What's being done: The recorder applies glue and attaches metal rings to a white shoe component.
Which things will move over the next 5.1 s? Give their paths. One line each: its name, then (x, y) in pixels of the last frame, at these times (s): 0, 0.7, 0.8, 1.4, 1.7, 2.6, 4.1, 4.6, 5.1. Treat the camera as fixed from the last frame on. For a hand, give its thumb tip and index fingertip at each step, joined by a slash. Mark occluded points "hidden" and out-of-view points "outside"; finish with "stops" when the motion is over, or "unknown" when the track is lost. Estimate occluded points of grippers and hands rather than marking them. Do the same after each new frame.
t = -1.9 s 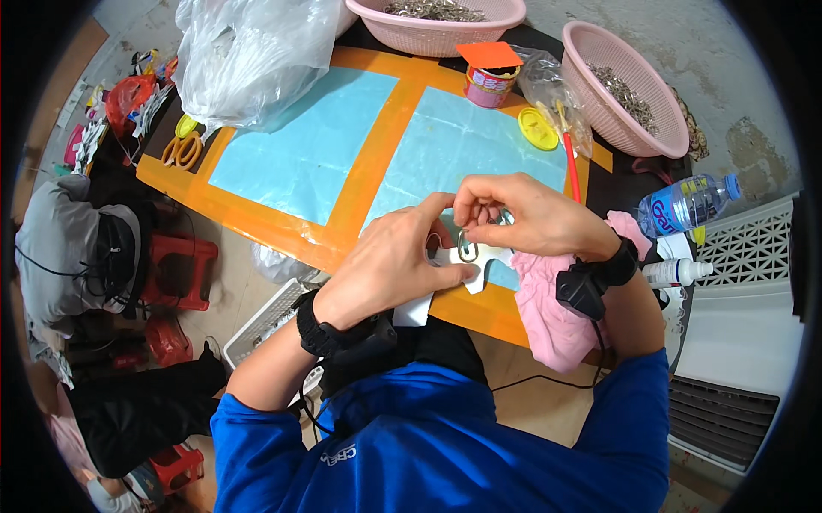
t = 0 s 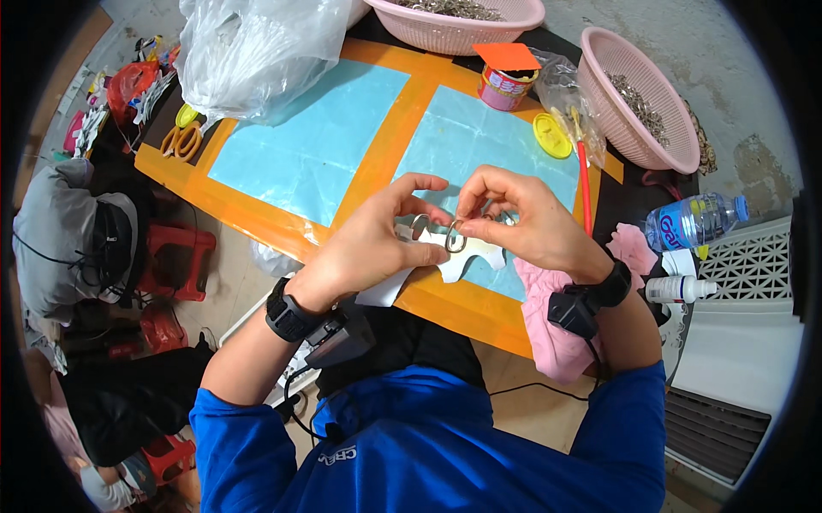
white shoe component: (452, 255) (452, 257) (452, 259) (451, 267) (453, 266) (432, 247) (443, 246) stops
left hand: (447, 260)/(446, 190) (448, 261)/(446, 199) (448, 262)/(448, 197) (442, 260)/(451, 195) (426, 265)/(450, 221) (472, 310)/(460, 258) (470, 309)/(461, 261) (448, 298)/(459, 255) (461, 304)/(459, 255)
right hand: (461, 231)/(465, 216) (463, 235)/(464, 226) (464, 238)/(461, 230) (465, 246)/(464, 238) (465, 239)/(469, 233) (465, 240)/(471, 233) (474, 248)/(472, 243) (477, 259)/(465, 250) (485, 243)/(479, 232)

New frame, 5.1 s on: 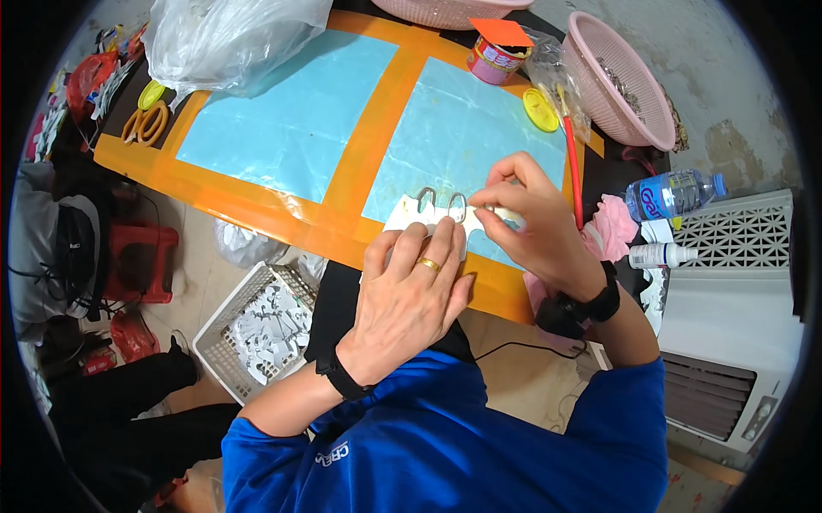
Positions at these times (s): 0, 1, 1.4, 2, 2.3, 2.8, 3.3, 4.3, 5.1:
white shoe component: (443, 217) (441, 216) (445, 216) (438, 217) (446, 215) (458, 234) (455, 240) (460, 224) (462, 235)
left hand: (460, 278)/(458, 228) (455, 273)/(460, 233) (440, 264)/(459, 225) (449, 273)/(456, 228) (439, 272)/(464, 226) (437, 236)/(454, 194) (440, 232)/(448, 211) (442, 261)/(460, 227) (446, 223)/(452, 209)
right hand: (482, 215)/(477, 204) (475, 228)/(476, 222) (474, 231)/(467, 221) (471, 214)/(463, 192) (472, 214)/(466, 181) (470, 215)/(462, 181) (466, 223)/(466, 211) (481, 215)/(477, 208) (471, 218)/(467, 210)

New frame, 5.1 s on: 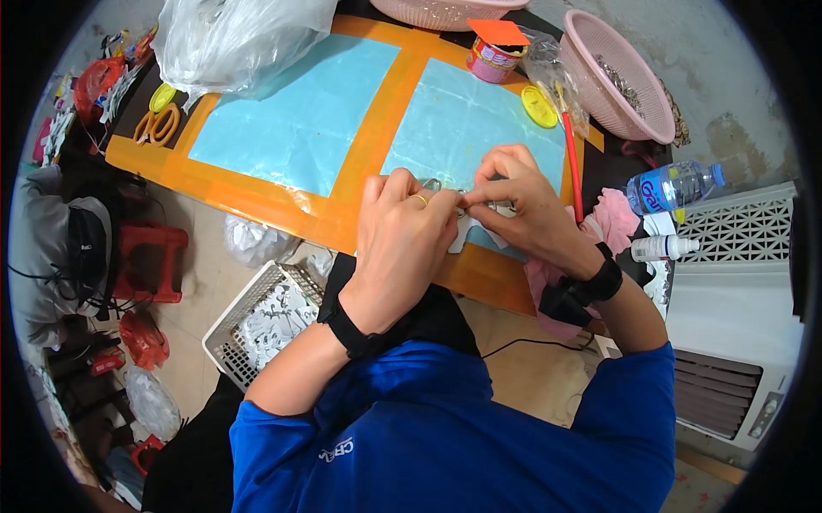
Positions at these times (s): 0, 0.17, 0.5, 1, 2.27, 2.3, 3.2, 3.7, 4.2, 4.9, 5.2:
white shoe component: (462, 227) (461, 226) (453, 227) (453, 226) (453, 226) (452, 226) (449, 235) stops
left hand: (446, 216)/(452, 202) (447, 214)/(449, 206) (440, 211)/(443, 200) (440, 212)/(444, 200) (443, 211)/(449, 199) (443, 211)/(448, 199) (437, 211)/(438, 201) (435, 212)/(442, 202) (430, 212)/(442, 187) (417, 236)/(430, 215) (422, 227)/(441, 209)
right hand: (471, 211)/(467, 203) (470, 214)/(466, 206) (463, 211)/(457, 204) (470, 212)/(463, 207) (475, 213)/(469, 208) (476, 214)/(470, 209) (463, 217)/(463, 205) (463, 220)/(465, 209) (461, 224)/(461, 214) (468, 238)/(448, 215) (466, 236)/(457, 220)

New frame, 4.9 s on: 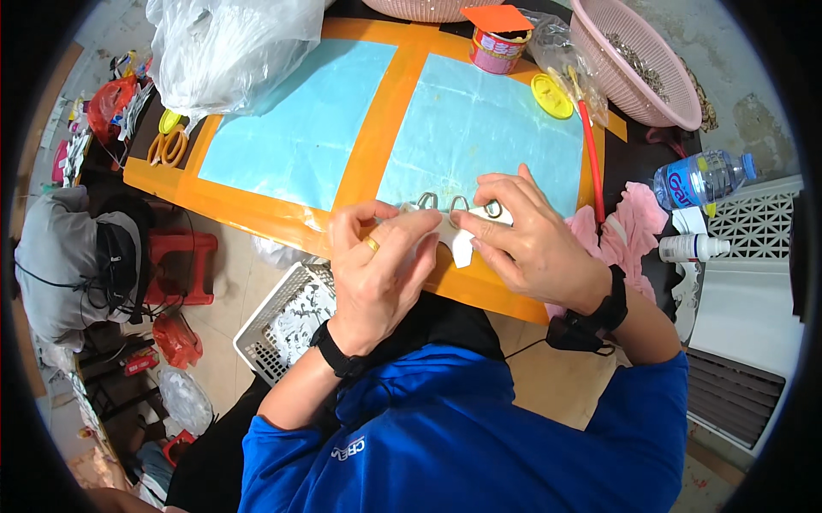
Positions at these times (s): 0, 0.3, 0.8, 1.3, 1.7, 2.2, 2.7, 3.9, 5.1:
white shoe component: (452, 233) (456, 238) (456, 237) (447, 239) (453, 236) (461, 236) (466, 227) (463, 229) (472, 227)
left hand: (425, 245)/(435, 225) (431, 235)/(449, 216) (432, 224)/(440, 210) (421, 222)/(438, 190) (442, 260)/(443, 216) (449, 233)/(448, 212) (456, 228)/(452, 212) stops
right hand: (482, 243)/(459, 221) (478, 241)/(468, 225) (484, 239)/(463, 223) (489, 245)/(454, 218) (487, 249)/(458, 217) (493, 238)/(465, 215) (479, 214)/(471, 204) (478, 222)/(471, 218) (482, 206)/(470, 203)

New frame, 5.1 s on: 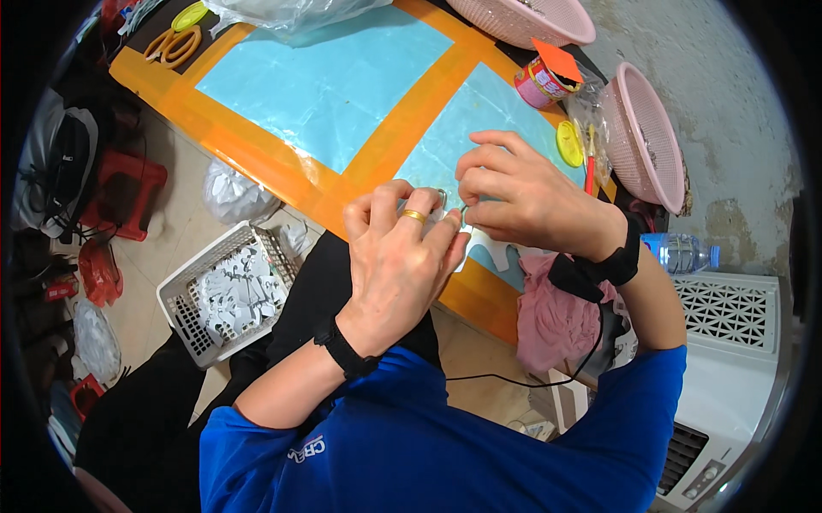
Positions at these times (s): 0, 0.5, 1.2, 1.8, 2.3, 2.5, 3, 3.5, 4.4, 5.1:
left hand: (455, 234)/(456, 219) (456, 231)/(456, 218) (454, 237)/(455, 220) (453, 236)/(454, 223) (453, 234)/(456, 221) (455, 235)/(458, 220) (455, 238)/(455, 219) (452, 238)/(455, 217) (451, 242)/(457, 219) (435, 246)/(454, 220)
right hand: (486, 220)/(480, 214) (503, 217)/(500, 205) (471, 223)/(468, 208) (486, 230)/(475, 215) (488, 238)/(484, 227) (481, 241)/(484, 232) (493, 267)/(484, 253) (483, 225)/(481, 221) (484, 242)/(480, 229) (494, 244)/(474, 229)

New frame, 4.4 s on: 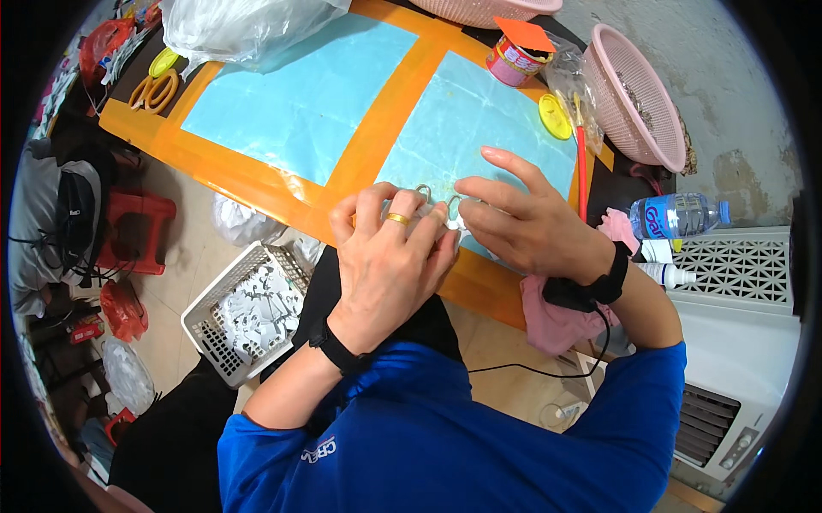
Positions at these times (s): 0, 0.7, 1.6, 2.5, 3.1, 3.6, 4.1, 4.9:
left hand: (445, 235)/(445, 211) (429, 240)/(443, 213) (430, 239)/(439, 212) (422, 248)/(447, 227) (412, 233)/(447, 215) (411, 237)/(445, 222) (406, 251)/(431, 228) (420, 270)/(458, 231)
right hand: (477, 231)/(471, 218) (489, 230)/(465, 218) (497, 223)/(474, 225) (504, 217)/(478, 221) (489, 219)/(484, 222) (498, 218)/(477, 222) (481, 222)/(476, 223) (485, 224)/(479, 222)

